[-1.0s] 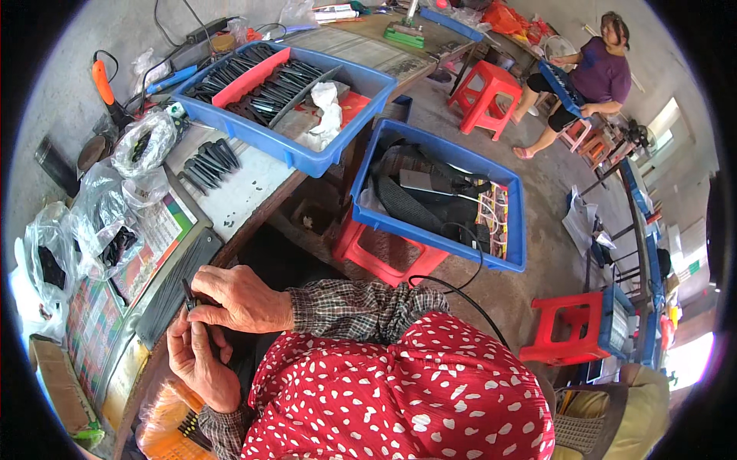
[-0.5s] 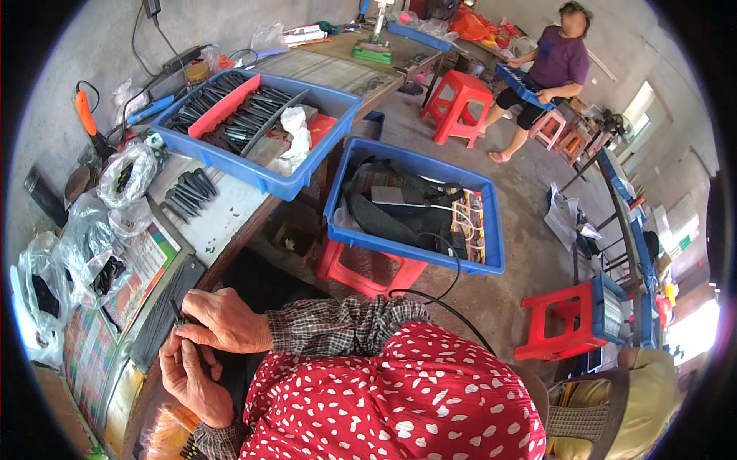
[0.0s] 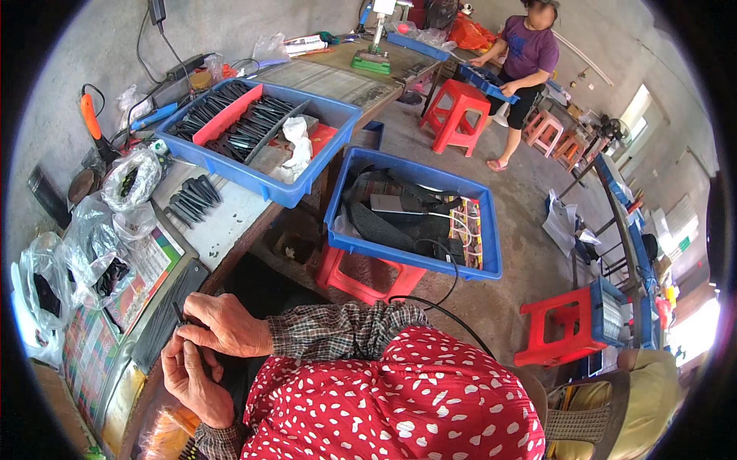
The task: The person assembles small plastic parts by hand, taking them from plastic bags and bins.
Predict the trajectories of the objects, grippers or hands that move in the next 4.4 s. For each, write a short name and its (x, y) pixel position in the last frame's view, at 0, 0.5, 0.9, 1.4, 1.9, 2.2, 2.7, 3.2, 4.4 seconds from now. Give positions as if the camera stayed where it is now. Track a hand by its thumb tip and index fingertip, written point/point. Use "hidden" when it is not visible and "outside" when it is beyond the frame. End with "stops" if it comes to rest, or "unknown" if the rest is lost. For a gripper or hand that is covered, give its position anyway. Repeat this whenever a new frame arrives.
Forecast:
slim black plastic part: (180, 316) (185, 309) (187, 310) (185, 311) (182, 316) (182, 317) (182, 313) (187, 310) (190, 305)
right hand: (185, 333)/(194, 317) (190, 330)/(198, 309) (191, 330)/(202, 311) (189, 329)/(202, 316) (188, 336)/(196, 316) (188, 340)/(197, 317) (186, 336)/(196, 314) (193, 331)/(206, 312) (194, 325)/(208, 309)

